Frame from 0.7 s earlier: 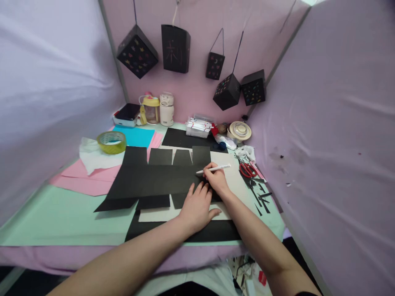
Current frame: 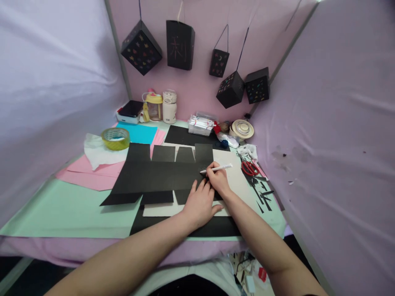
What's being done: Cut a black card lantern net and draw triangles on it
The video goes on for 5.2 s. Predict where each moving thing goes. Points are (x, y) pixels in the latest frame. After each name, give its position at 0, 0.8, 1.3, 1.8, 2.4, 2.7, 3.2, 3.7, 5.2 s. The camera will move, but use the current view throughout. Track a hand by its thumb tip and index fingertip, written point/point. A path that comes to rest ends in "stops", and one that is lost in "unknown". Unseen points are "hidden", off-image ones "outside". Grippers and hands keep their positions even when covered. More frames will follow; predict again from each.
white pen: (217, 169) (216, 169) (217, 169) (219, 169) (217, 170) (217, 170) (218, 169) (227, 164) (221, 167)
right hand: (209, 169)/(208, 172) (209, 169)/(209, 173) (210, 170)/(210, 173) (211, 170)/(212, 174) (209, 172)/(210, 175) (209, 171)/(210, 175) (212, 170)/(212, 174) (216, 164)/(215, 164) (212, 169)/(212, 172)

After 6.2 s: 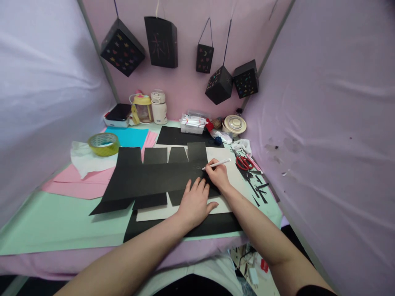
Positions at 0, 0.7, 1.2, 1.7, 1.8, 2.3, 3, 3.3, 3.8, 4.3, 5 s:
white pen: (216, 164) (215, 165) (214, 166) (218, 164) (218, 163) (224, 161) (220, 166) stops

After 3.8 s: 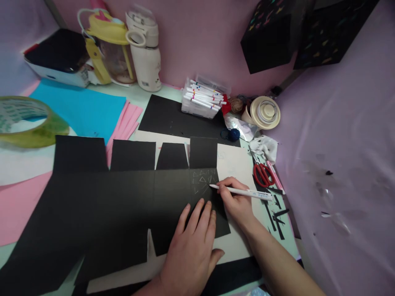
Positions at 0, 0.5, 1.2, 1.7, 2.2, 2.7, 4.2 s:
white pen: (241, 192) (241, 191) (239, 195) (235, 194) (236, 195) (247, 195) (249, 189)
right hand: (221, 185)/(217, 189) (221, 185)/(218, 189) (219, 189)/(214, 191) (216, 189)/(210, 191) (216, 192)/(211, 196) (227, 188)/(221, 186) (232, 182)/(228, 178)

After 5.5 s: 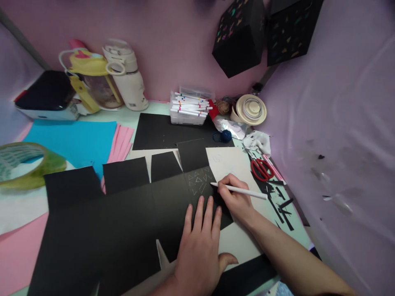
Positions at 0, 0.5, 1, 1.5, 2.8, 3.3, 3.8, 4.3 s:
right hand: (220, 184)/(221, 191) (220, 184)/(222, 191) (223, 183)/(226, 191) (219, 188)/(221, 195) (228, 182)/(229, 190) (224, 182)/(225, 190) (228, 183)/(230, 191) (220, 184)/(221, 191)

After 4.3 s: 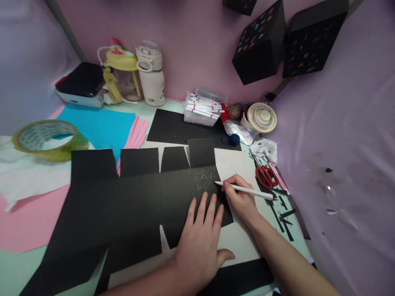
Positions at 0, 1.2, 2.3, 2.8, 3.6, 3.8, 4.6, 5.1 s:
white pen: (243, 189) (261, 181) (265, 190) (255, 186) (242, 188) stops
right hand: (225, 183)/(225, 189) (247, 170)/(244, 169) (253, 178)/(238, 174) (240, 181)/(237, 178) (227, 190)/(232, 194) (223, 189)/(229, 193) stops

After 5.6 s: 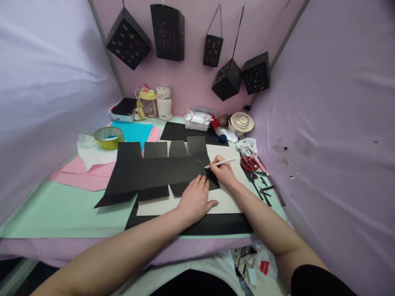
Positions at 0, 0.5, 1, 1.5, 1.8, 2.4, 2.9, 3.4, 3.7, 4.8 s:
white pen: (220, 163) (222, 163) (221, 164) (221, 163) (221, 162) (228, 159) (225, 160) stops
right hand: (211, 163)/(214, 167) (213, 165)/(216, 168) (211, 165)/(215, 168) (212, 165)/(215, 168) (212, 164)/(216, 168) (217, 157)/(217, 159) (217, 161)/(217, 164) stops

